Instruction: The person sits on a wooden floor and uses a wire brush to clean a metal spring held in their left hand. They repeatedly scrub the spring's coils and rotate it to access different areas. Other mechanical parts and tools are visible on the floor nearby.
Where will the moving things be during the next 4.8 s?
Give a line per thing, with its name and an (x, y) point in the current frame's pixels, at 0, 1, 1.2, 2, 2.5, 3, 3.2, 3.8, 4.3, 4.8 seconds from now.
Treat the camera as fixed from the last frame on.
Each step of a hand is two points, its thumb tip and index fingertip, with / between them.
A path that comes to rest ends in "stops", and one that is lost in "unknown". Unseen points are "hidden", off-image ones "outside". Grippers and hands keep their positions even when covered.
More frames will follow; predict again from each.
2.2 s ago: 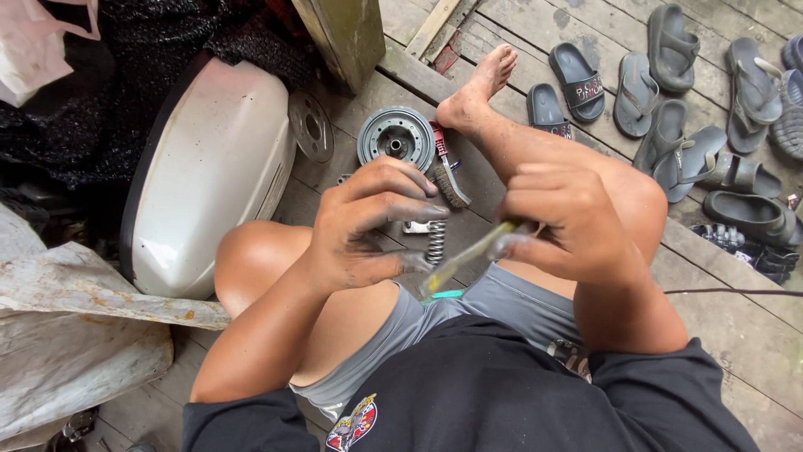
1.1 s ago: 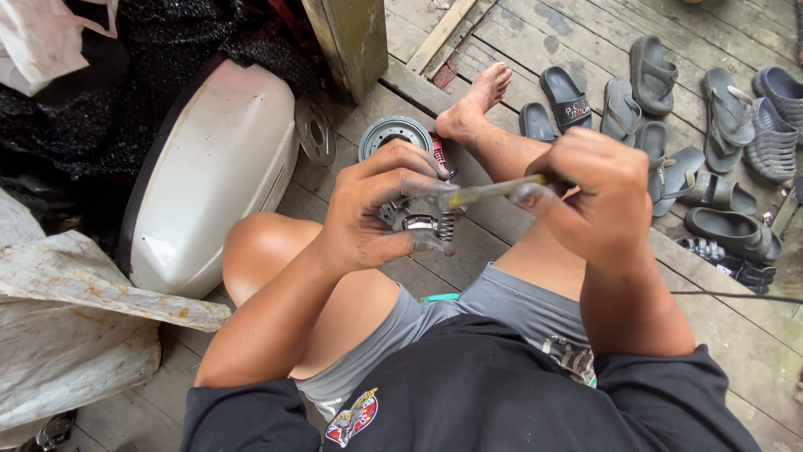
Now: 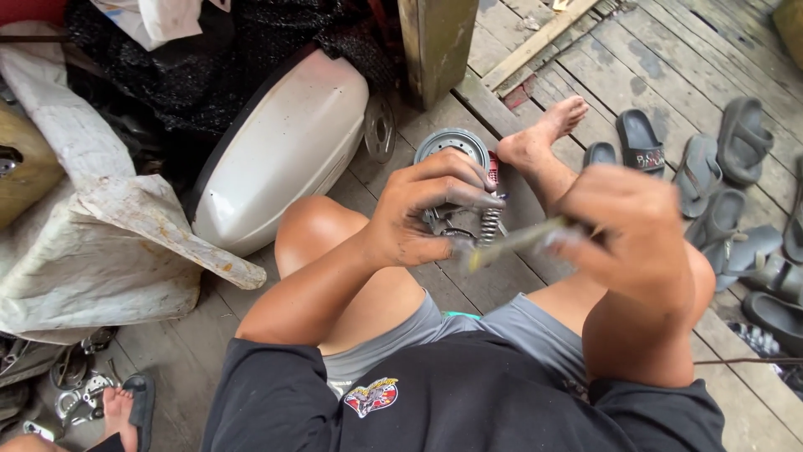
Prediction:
small wire brush with yellowish handle: (527, 239) (591, 217) (582, 241) (579, 351) (556, 365) (561, 333) (558, 328) (551, 330) (535, 343) (579, 249)
metal coil spring: (489, 225) (541, 228) (541, 234) (527, 360) (522, 361) (498, 350) (493, 344) (492, 344) (492, 334) (507, 279)
left hand: (471, 244)/(495, 206) (534, 253)/(544, 207) (529, 257)/(547, 210) (523, 398)/(536, 336) (522, 401)/(530, 342) (494, 387)/(507, 324) (492, 383)/(502, 320) (488, 377)/(499, 318) (481, 355)/(503, 310) (500, 306)/(516, 251)
right hand: (541, 234)/(554, 223) (600, 214)/(600, 214) (586, 231)/(594, 234) (584, 365)/(599, 349) (554, 359)/(575, 362) (569, 347)/(579, 337) (562, 339)/(578, 331) (561, 349)/(573, 336) (540, 350)/(545, 329) (596, 266)/(604, 244)

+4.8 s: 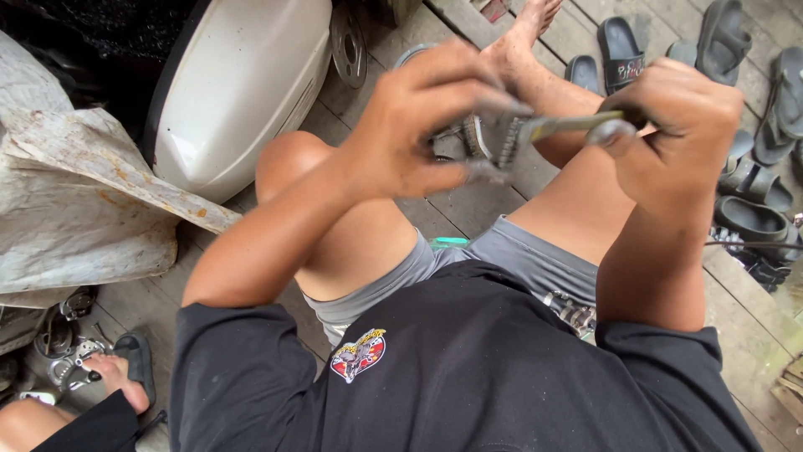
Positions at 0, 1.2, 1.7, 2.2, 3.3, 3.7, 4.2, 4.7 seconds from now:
small wire brush with yellowish handle: (580, 124) (562, 64) (559, 74) (558, 75) (505, 45) (512, 89) (502, 92) (515, 128)
metal coil spring: hidden hidden hidden hidden (453, 69) (449, 68) (471, 99) (464, 82)
left hand: (505, 172)/(520, 113) (434, 173)/(432, 170) (418, 142)/(415, 139) (420, 148)/(422, 152) (444, 88)/(459, 45) (449, 96)/(460, 45) (467, 95)/(475, 61) (468, 95)/(476, 61)
right hand: (601, 132)/(604, 121) (564, 65)/(566, 93) (564, 77)/(562, 97) (565, 80)/(562, 96) (513, 33)/outside (522, 81)/(522, 89) (469, 126)/(492, 123) (523, 120)/(507, 138)

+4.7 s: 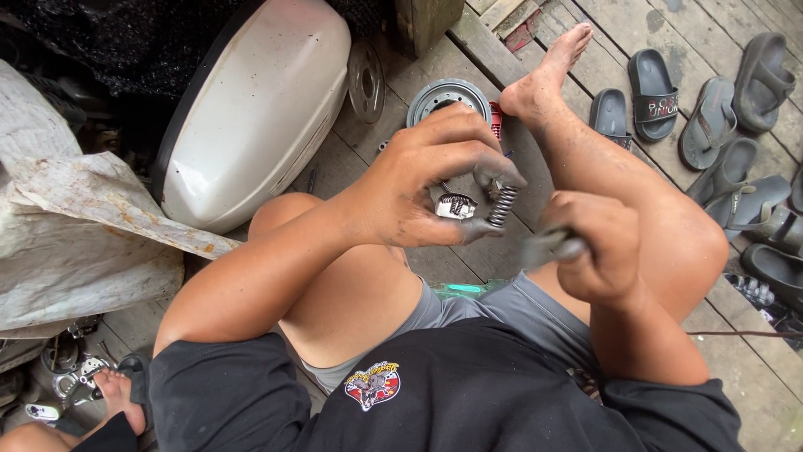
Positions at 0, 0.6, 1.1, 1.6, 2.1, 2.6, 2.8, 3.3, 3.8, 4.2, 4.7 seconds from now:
small wire brush with yellowish handle: (555, 242) (543, 233) (561, 196) (564, 185) (558, 227) (566, 210) (566, 217) (559, 226) (553, 232) (541, 232) (556, 200)
metal coil spring: (502, 206) (500, 209) (497, 199) (520, 220) (503, 203) (505, 201) (505, 201) (504, 207) (502, 209) stops
left hand: (506, 221)/(518, 185) (498, 222)/(518, 189) (496, 223)/(511, 177) (521, 225)/(540, 196) (498, 219)/(514, 181) (504, 222)/(516, 181) (505, 231)/(520, 181) (495, 230)/(521, 188) (493, 227)/(515, 188) (491, 225)/(512, 190) (496, 225)/(506, 186)
right hand: (568, 248)/(543, 241) (553, 234)/(554, 230) (580, 194)/(537, 88) (528, 230)/(497, 221) (572, 228)/(568, 219) (571, 185)/(571, 198) (581, 194)/(587, 213) (575, 207)/(575, 207) (571, 219)/(558, 210) (544, 231)/(547, 216) (571, 198)/(560, 190)

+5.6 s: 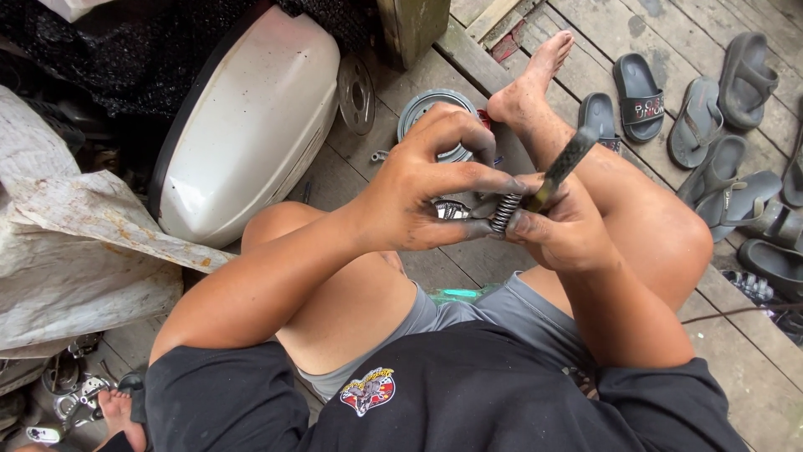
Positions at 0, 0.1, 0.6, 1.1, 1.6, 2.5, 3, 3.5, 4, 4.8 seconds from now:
small wire brush with yellowish handle: (550, 186) (544, 179) (544, 183) (516, 229) (518, 216) (540, 202) (516, 236) (513, 241) (534, 210) (512, 248)
metal coil spring: (504, 212) (501, 206) (488, 198) (482, 201) (480, 203) (492, 210) (481, 212) (480, 217) (472, 215) (474, 234)
left hand: (500, 225)/(523, 186) (502, 212)/(519, 179) (482, 219)/(495, 176) (495, 218)/(487, 175) (474, 210)/(486, 181) (495, 231)/(504, 188) (468, 234)/(497, 186) (464, 241)/(494, 192) (463, 242)/(487, 191) (452, 251)/(482, 209)
right hand: (513, 222)/(493, 212) (499, 215)/(502, 209) (563, 186)/(551, 183) (526, 176)/(532, 153) (541, 197)/(546, 192) (559, 212)/(530, 206) (536, 227)/(520, 218) (526, 246)/(514, 223) (551, 202)/(524, 214) (523, 251)/(497, 231)

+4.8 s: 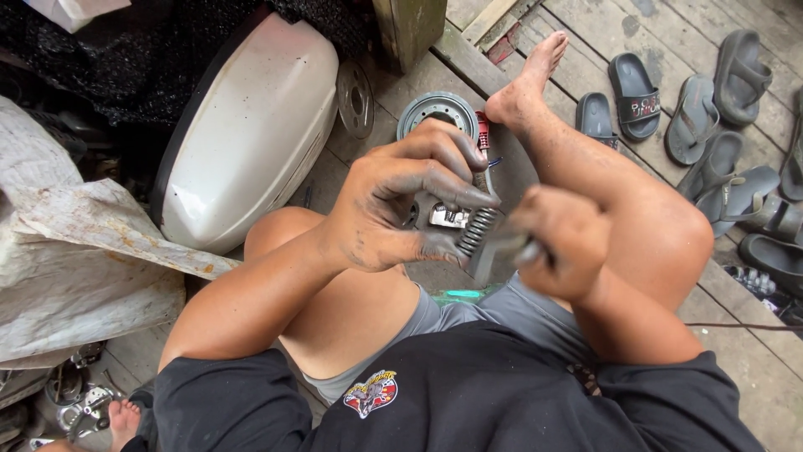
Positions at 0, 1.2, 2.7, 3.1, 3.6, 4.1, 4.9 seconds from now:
small wire brush with yellowish handle: (514, 245) (542, 211) (530, 235) (552, 184) (533, 234) (522, 249) (553, 193)
metal coil spring: (477, 231) (488, 221) (488, 222) (494, 225) (489, 222) (489, 220) (487, 211)
left hand: (456, 248)/(484, 206) (479, 248)/(497, 197) (478, 244)/(498, 195) (484, 249)/(495, 202) (478, 246)/(498, 196) (476, 242)/(497, 196) (485, 236)/(492, 184)
right hand: (525, 247)/(498, 229) (523, 189)/(519, 54) (544, 234)/(521, 228) (573, 205)/(563, 193) (538, 217)/(529, 68) (532, 256)/(517, 226) (573, 205)/(566, 206)

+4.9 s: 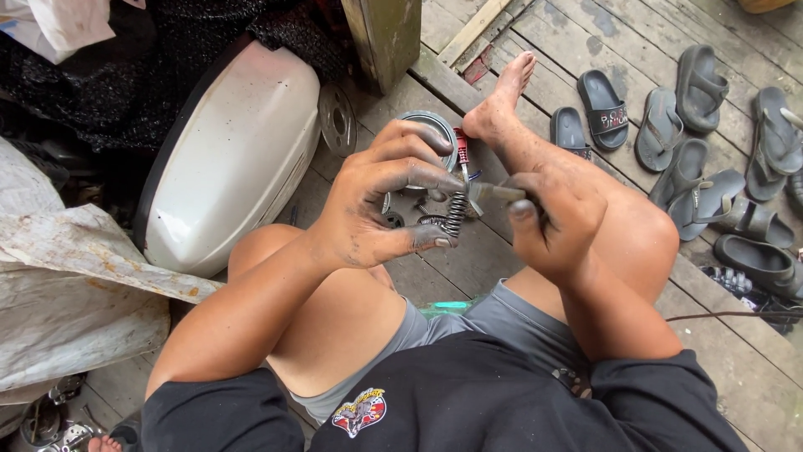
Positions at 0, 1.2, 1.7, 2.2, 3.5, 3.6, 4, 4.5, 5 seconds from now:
small wire brush with yellowish handle: (509, 193) (497, 226) (504, 199) (491, 228) (479, 222) (474, 228) (488, 235) (479, 247) (522, 191)
metal coil spring: (454, 215) (443, 223) (447, 216) (454, 219) (431, 216) (432, 217) (442, 218) (443, 227) (486, 232)
left hand: (454, 238)/(457, 190) (442, 236)/(455, 199) (449, 238)/(450, 191) (445, 237)/(460, 197) (431, 227)/(434, 192) (430, 231)/(435, 191) (433, 239)/(445, 194) (432, 251)/(451, 202) (485, 238)/(489, 215)
right hand: (523, 202)/(525, 206) (506, 231)/(489, 217) (509, 196)/(488, 216) (503, 232)/(490, 210) (485, 207)/(511, 210) (492, 196)/(506, 212) (498, 231)/(499, 223) (485, 254)/(471, 227) (486, 234)/(496, 225)

